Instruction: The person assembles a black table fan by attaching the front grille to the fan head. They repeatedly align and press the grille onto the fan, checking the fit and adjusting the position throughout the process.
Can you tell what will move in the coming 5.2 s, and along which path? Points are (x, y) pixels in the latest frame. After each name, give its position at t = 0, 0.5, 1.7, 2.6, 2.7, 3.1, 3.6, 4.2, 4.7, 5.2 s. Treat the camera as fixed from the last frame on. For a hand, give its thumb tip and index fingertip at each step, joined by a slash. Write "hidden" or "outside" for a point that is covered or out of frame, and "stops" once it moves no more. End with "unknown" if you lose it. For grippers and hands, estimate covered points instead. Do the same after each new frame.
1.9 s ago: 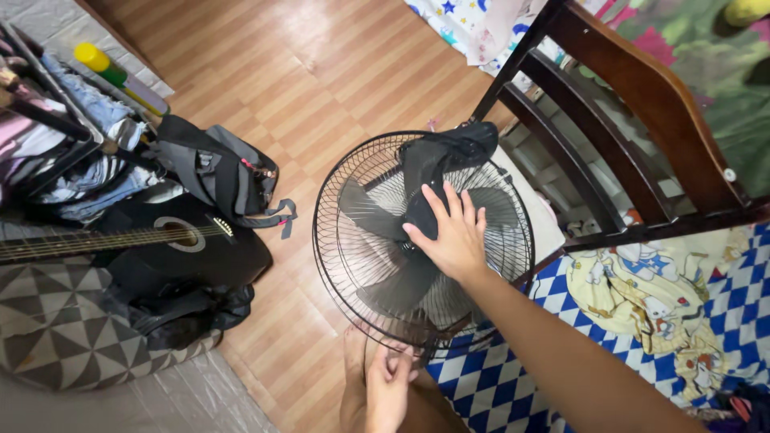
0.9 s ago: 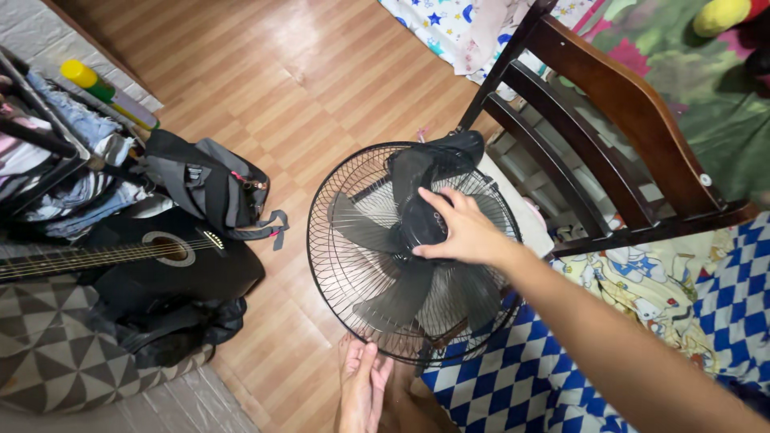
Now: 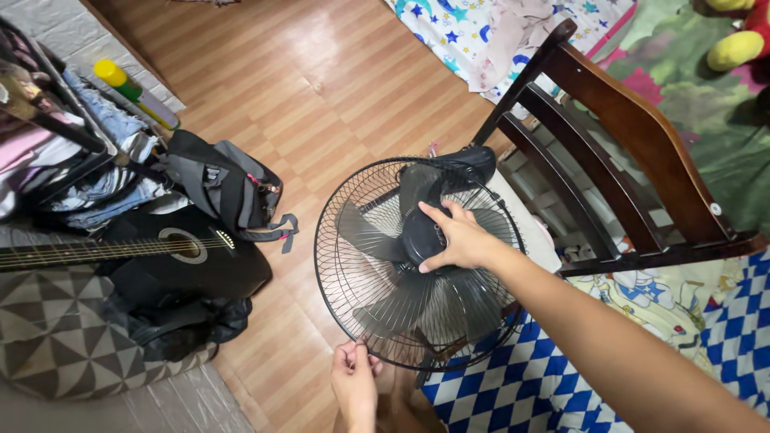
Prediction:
black wire front fan grille: (423, 249) (426, 251) (422, 249) (425, 249) (422, 249) (418, 253) (420, 254) (414, 263) (413, 263) (414, 250)
left hand: (360, 343)/(362, 345) (348, 341)/(353, 327) (346, 343)/(348, 339) (341, 329)/(342, 331) (339, 327)/(339, 329) (348, 347)/(333, 333) (334, 319)/(321, 308) (303, 276)/(311, 276) (302, 288)/(302, 286) (320, 208)/(314, 195)
right hand: (426, 274)/(423, 204) (430, 274)/(426, 205) (427, 276)/(423, 206) (430, 275)/(427, 205) (427, 275)/(424, 206) (419, 275)/(418, 207) (423, 277)/(421, 211) (415, 285)/(417, 214) (417, 287)/(416, 213) (414, 295)/(413, 222)

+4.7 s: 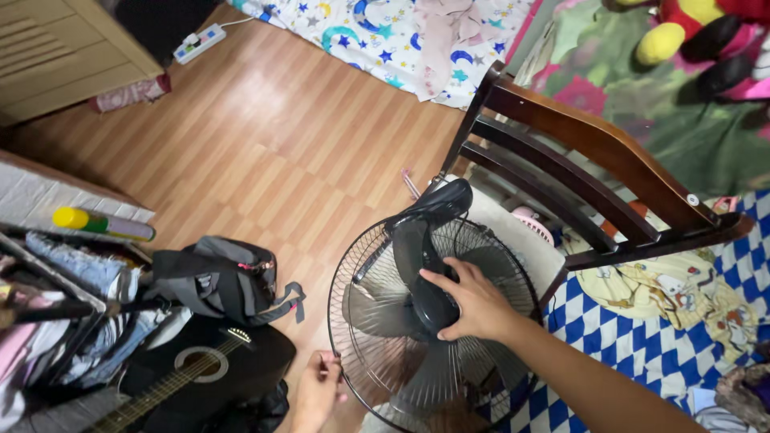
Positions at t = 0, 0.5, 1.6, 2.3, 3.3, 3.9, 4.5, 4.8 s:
black wire front fan grille: (433, 310) (432, 310) (418, 310) (431, 306) (421, 312) (423, 322) stops
left hand: (338, 364)/(337, 361) (328, 281)/(318, 269) (359, 225)/(362, 236) (368, 224)/(373, 228) (354, 258)/(359, 233) (375, 258)/(389, 222) (461, 278)/(447, 226) (460, 235)/(460, 212)
right hand: (447, 342)/(422, 272) (447, 353)/(422, 283) (428, 349)/(415, 276) (456, 349)/(436, 272) (493, 256)/(487, 264) (473, 243)/(472, 238) stops

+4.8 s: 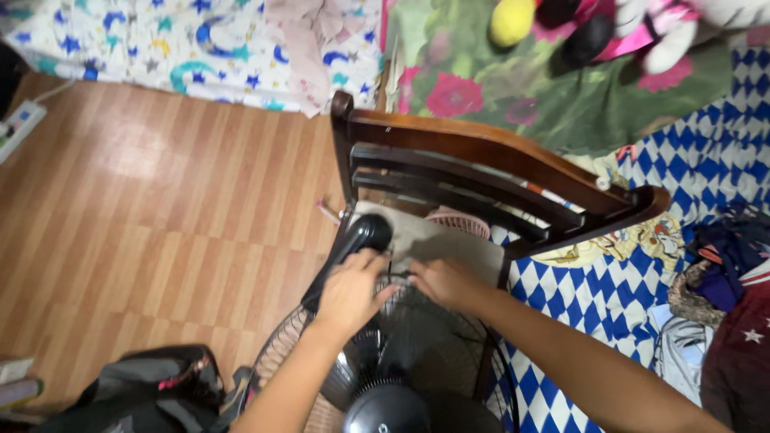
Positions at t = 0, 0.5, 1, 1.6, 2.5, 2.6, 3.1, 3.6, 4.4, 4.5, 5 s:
black wire front fan grille: (385, 402) (382, 393) (380, 392) (384, 385) (379, 387) (380, 386) (389, 380) (404, 360) (410, 348) stops
left hand: (395, 290)/(386, 262) (394, 280)/(388, 273) (393, 282)/(385, 277) (393, 280)/(389, 273) (427, 289)/(420, 264) (432, 285)/(426, 272) (474, 318)/(476, 302) (489, 314)/(486, 307) (493, 316)/(484, 302) (491, 317)/(490, 302) (496, 401)/(513, 366)
right hand: (412, 281)/(415, 273) (408, 284)/(412, 270) (408, 288)/(408, 270) (421, 326)/(434, 308) (428, 283)/(428, 278) (430, 283)/(427, 275) (493, 336)/(487, 330) (517, 371)/(509, 366) (507, 350)/(510, 353) (509, 345)/(518, 348) (518, 357)/(526, 357)

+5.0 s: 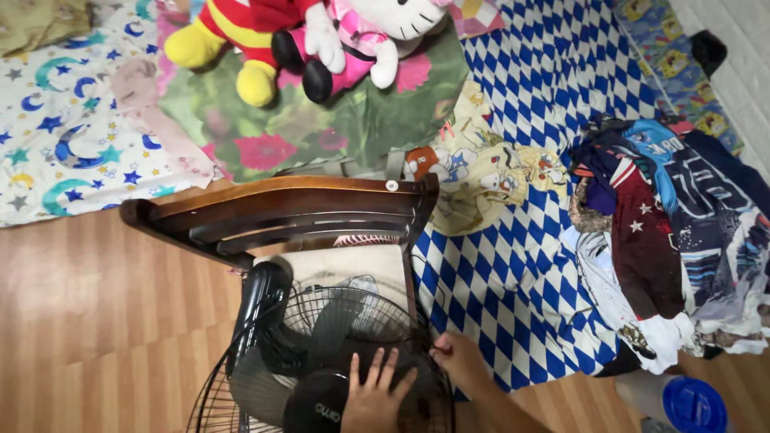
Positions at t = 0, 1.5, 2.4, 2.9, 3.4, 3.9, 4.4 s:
black wire front fan grille: (325, 397) (330, 396) (330, 389) (355, 370) (331, 379) (327, 382) (314, 386)
left hand: (414, 405)/(416, 367) (428, 431)/(415, 363) (424, 400)/(407, 352) (304, 304)/(298, 309) (298, 321)/(295, 316) (285, 321)/(296, 323) (270, 343)/(274, 326)
right hand: (431, 351)/(439, 347) (438, 343)/(444, 341) (439, 348)/(440, 343) (370, 289)/(368, 285) (297, 297)/(313, 299) (287, 305)/(297, 308) (285, 332)/(303, 324)

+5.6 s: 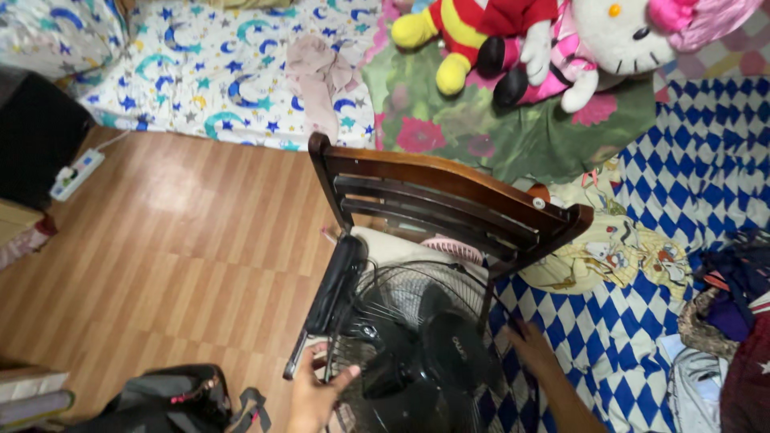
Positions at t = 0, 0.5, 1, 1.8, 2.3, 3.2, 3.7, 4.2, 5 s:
black wire front fan grille: (439, 351) (404, 383) (430, 373) (415, 358) (387, 340) (380, 325) (393, 321) (391, 334) (385, 326)
black table fan: (395, 358) (392, 368) (422, 363) (414, 360) (390, 348) (380, 338) (388, 337) (379, 347) (370, 352)
left hand: (356, 368)/(333, 345) (293, 379)/(287, 357) (337, 337)/(326, 324) (306, 374)/(310, 388) (288, 368)/(299, 377) (267, 334)/(266, 343) (291, 327)/(291, 340) (270, 342)/(276, 348) (262, 360)/(266, 363)
right hand: (501, 324)/(506, 331) (507, 374)/(490, 377) (545, 398)/(550, 391) (526, 378)/(527, 386) (503, 352)/(491, 360) (493, 362)/(472, 373) (501, 371)/(478, 383) (500, 381)/(495, 381) (496, 398)/(505, 367)

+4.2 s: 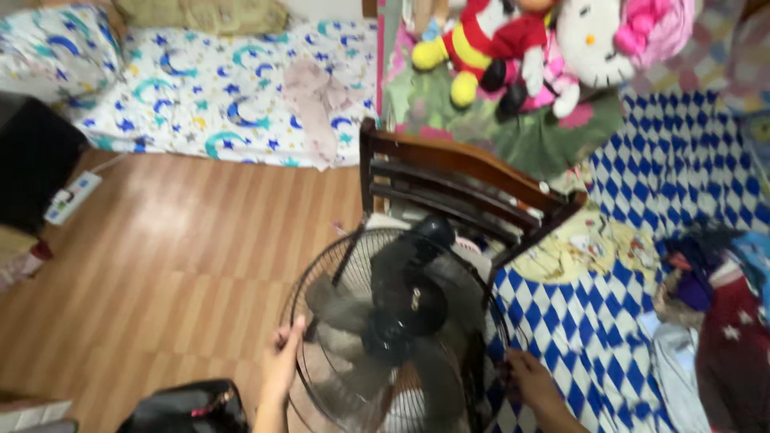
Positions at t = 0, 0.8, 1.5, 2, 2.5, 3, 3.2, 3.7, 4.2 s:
black wire front fan grille: (409, 315) (406, 305) (398, 297) (388, 263) (380, 281) (388, 282) (390, 291) (406, 297) (403, 309)
left hand: (297, 325)/(300, 333) (292, 341)/(294, 346) (283, 347)/(284, 348) (307, 330)/(299, 335) (315, 365)/(302, 368) (322, 378)/(309, 373) (312, 379)/(299, 364) (306, 343)/(303, 353) (301, 358)/(301, 374)
right hand: (509, 352)/(503, 354) (510, 364)/(515, 337) (491, 390)/(499, 361) (494, 380)/(492, 375) (483, 275)/(482, 284) (484, 250)/(475, 259) (493, 267)/(483, 275) (511, 300)/(500, 301) (506, 308)/(498, 312)

